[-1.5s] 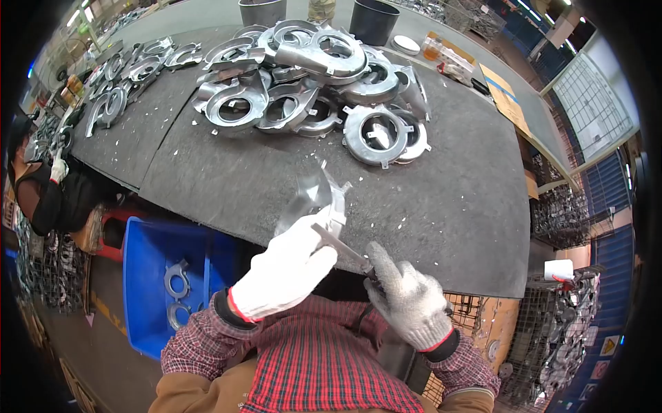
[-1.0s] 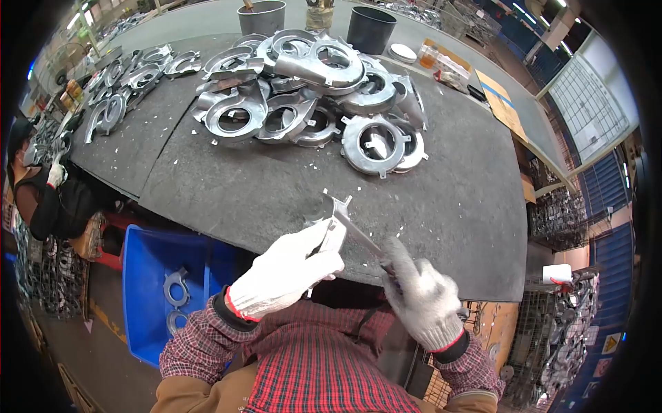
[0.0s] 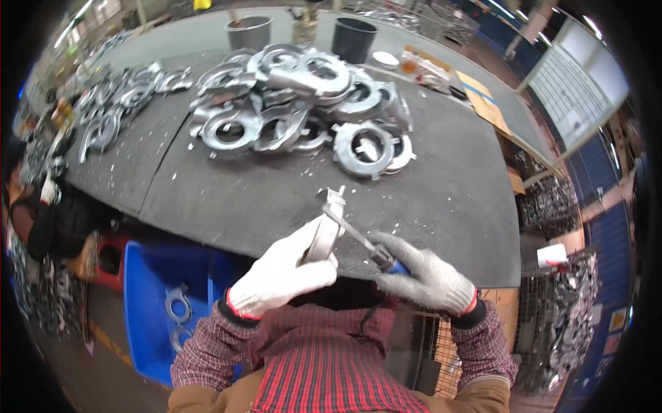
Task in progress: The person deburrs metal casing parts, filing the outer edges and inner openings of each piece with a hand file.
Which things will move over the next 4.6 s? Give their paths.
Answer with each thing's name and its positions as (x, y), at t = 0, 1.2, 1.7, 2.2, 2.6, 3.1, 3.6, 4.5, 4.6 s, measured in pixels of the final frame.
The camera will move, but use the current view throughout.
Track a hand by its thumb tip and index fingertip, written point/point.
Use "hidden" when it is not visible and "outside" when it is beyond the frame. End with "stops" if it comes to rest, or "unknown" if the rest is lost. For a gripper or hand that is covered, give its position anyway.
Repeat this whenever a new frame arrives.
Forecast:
blue-handled file tool: (374, 251) (381, 268) (387, 234) (378, 244) (380, 242) (374, 244) (373, 266) (375, 256) (375, 257)
silver metal casing: (325, 231) (322, 205) (327, 198) (336, 205) (337, 212) (336, 214) (315, 204) (328, 229) (324, 240)
left hand: (336, 270)/(340, 233) (327, 258)/(335, 221) (347, 222)/(342, 200) (340, 244)/(343, 233) (341, 241)/(345, 239) (338, 240)/(342, 237) (330, 258)/(335, 227) (335, 258)/(337, 244) (331, 258)/(334, 245)
right hand: (381, 283)/(376, 234) (386, 298)/(376, 249) (375, 275)/(381, 222) (376, 270)/(379, 224) (386, 265)/(384, 223) (389, 269)/(384, 228) (379, 301)/(366, 254) (379, 283)/(374, 236) (383, 282)/(376, 236)

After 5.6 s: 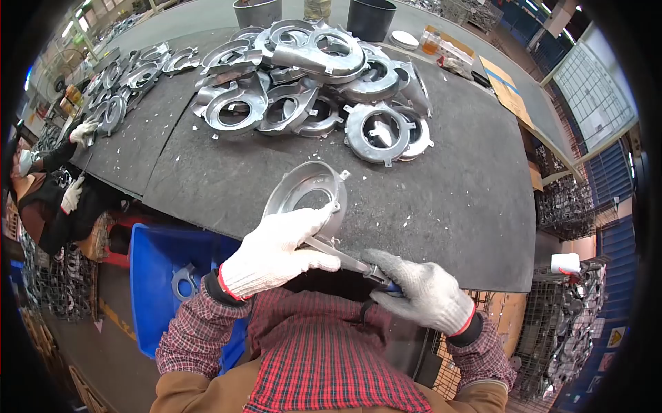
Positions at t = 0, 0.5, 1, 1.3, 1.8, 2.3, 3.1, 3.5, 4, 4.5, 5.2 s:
blue-handled file tool: (371, 272) (385, 236) (375, 249) (381, 245) (377, 246) (378, 256) (384, 244) (361, 270) (335, 292) (327, 302) (441, 232)
silver metal casing: (308, 202) (322, 227) (336, 220) (341, 217) (346, 222) (339, 214) (338, 227) (327, 227) (266, 232) (267, 240) hidden
left hand: (320, 265)/(330, 216) (334, 226)/(344, 209) (342, 218)/(347, 193) (352, 212)/(354, 196) (354, 282)/(357, 205) (334, 249)/(351, 211) (329, 277)/(350, 229) (329, 292)/(342, 231) (287, 314)/(306, 231) (288, 323)/(300, 240) (216, 285)/(198, 254)
right hand: (375, 298)/(367, 249) (372, 280)/(383, 223) (372, 280)/(381, 229) (377, 275)/(387, 225) (385, 271)/(386, 227) (390, 285)/(387, 239) (402, 263)/(397, 222) (370, 298)/(359, 257) (351, 323)/(330, 283) (342, 330)/(318, 289) (428, 252)/(441, 228)

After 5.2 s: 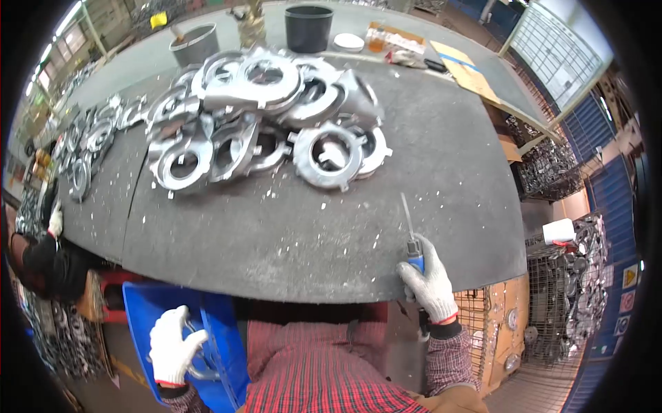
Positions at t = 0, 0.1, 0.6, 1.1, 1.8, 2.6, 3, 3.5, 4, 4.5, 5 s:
blue-handled file tool: (414, 246) (415, 244) (423, 243) (396, 259) (337, 296) (292, 253) (294, 261) (313, 257) (339, 237) (377, 257) (301, 264)
silver metal casing: (328, 155) (328, 155) (324, 158) (270, 248) (283, 257) (277, 256) (281, 254) (295, 245) (303, 245) (303, 238) (272, 215)
left hand: (204, 337)/(181, 311) (239, 317)/(219, 283) (336, 204)/(330, 163) (232, 226)/(227, 208) (256, 226)/(263, 214) (235, 254)/(242, 244) (237, 265)/(246, 255) (273, 294)/(282, 278) (313, 286)/(305, 284) (321, 285)/(315, 267) (233, 231)/(244, 240)
right hand: (403, 269)/(413, 240) (405, 263)/(416, 235) (409, 258)/(424, 232) (388, 285)/(398, 244) (367, 308)/(333, 279) (312, 278)/(292, 242) (317, 288)/(295, 253) (333, 277)/(312, 243) (362, 260)/(338, 225) (384, 285)/(376, 232) (324, 292)/(304, 252)

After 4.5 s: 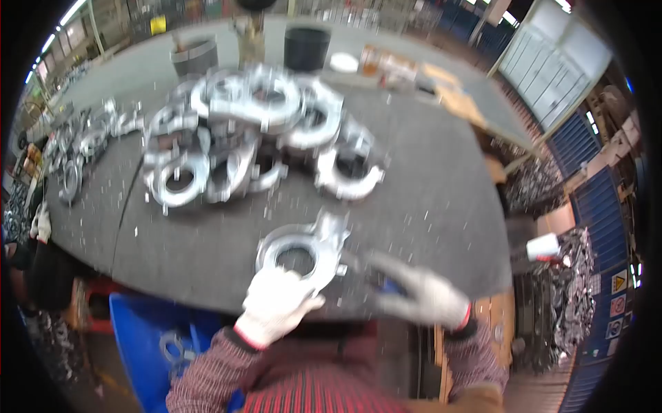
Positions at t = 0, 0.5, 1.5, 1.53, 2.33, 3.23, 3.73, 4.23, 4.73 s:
blue-handled file tool: (373, 277) (300, 284) (307, 268) (312, 264) (294, 303) (324, 324) (327, 333) stops
silver metal casing: (300, 258) (272, 237) (286, 225) (287, 224) (271, 248) (274, 342) (283, 337) (281, 335) (279, 332)
left hand: (318, 303)/(312, 286) (235, 251)/(244, 260) (283, 229)/(288, 204) (285, 230)/(290, 204) (245, 266)/(248, 263) (274, 360)/(272, 326) (285, 338)/(283, 316) (284, 342)/(282, 317) (288, 339)/(280, 310)
right hand: (380, 303)/(373, 254) (321, 310)/(302, 272) (311, 298)/(308, 242) (321, 292)/(314, 239) (316, 331)/(295, 294) (332, 350)/(321, 306) (340, 349)/(324, 315) (344, 348)/(326, 315) (341, 354)/(322, 323)

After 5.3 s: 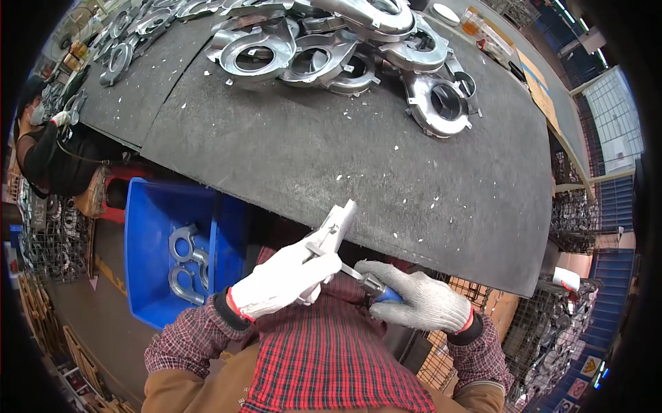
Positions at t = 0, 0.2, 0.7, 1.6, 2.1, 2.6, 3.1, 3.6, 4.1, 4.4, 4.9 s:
blue-handled file tool: (369, 283) (371, 282) (390, 277) (400, 257) (402, 231) (404, 238) (414, 231) (413, 228) (405, 259) (402, 246) (417, 229)
silver metal casing: (324, 246) (327, 246) (347, 242) (349, 176) (357, 145) (367, 165) (375, 168) (376, 174) (356, 164) (338, 178) (374, 182)
left hand: (337, 263)/(336, 236) (339, 300)/(333, 244) (340, 306)/(344, 263) (372, 254)/(364, 176) (373, 197)/(365, 163) (368, 218)/(375, 186) (363, 228)/(373, 194) (361, 225)/(367, 204) (355, 237)/(372, 187) (364, 233)/(367, 190) (382, 227)/(375, 218)
right hand: (374, 307)/(368, 260) (372, 309)/(366, 257) (406, 300)/(394, 254) (396, 283)/(397, 230) (393, 271)/(407, 206) (405, 266)/(412, 212) (409, 260)/(422, 201) (418, 259)/(420, 208) (402, 295)/(400, 237) (397, 270)/(404, 221) (419, 259)/(427, 210)

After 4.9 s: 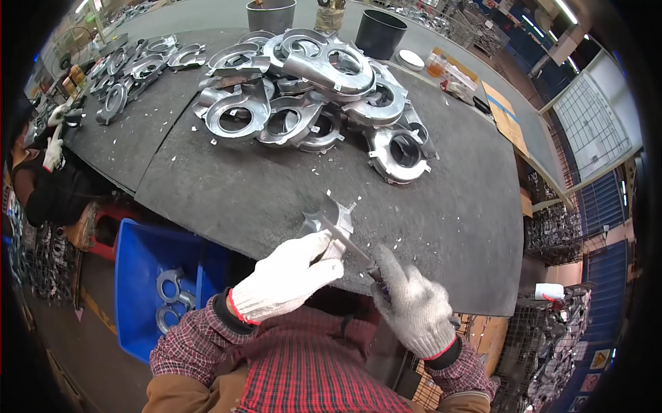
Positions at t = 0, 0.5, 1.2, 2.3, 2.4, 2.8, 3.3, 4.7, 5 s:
blue-handled file tool: (373, 267) (371, 279) (389, 253) (376, 290) (377, 293) (371, 280) (365, 273) (373, 289) (369, 279)
silver metal casing: (331, 231) (330, 236) (338, 238) (348, 244) (348, 236) (311, 208) (324, 213) (330, 220) (314, 226)
left hand: (338, 267)/(335, 260) (334, 268)/(335, 262) (333, 291)/(348, 240) (331, 297)/(353, 255) (334, 295)/(352, 253) (331, 261)/(328, 214) (341, 242)/(342, 214) (339, 270)/(347, 250) (333, 267)/(337, 236)
right hand: (378, 292)/(379, 251) (371, 314)/(366, 264) (385, 288)/(386, 238) (384, 313)/(377, 268) (376, 325)/(369, 274) (367, 310)/(368, 259) (357, 311)/(368, 255) (372, 317)/(368, 267) (366, 302)/(367, 259)

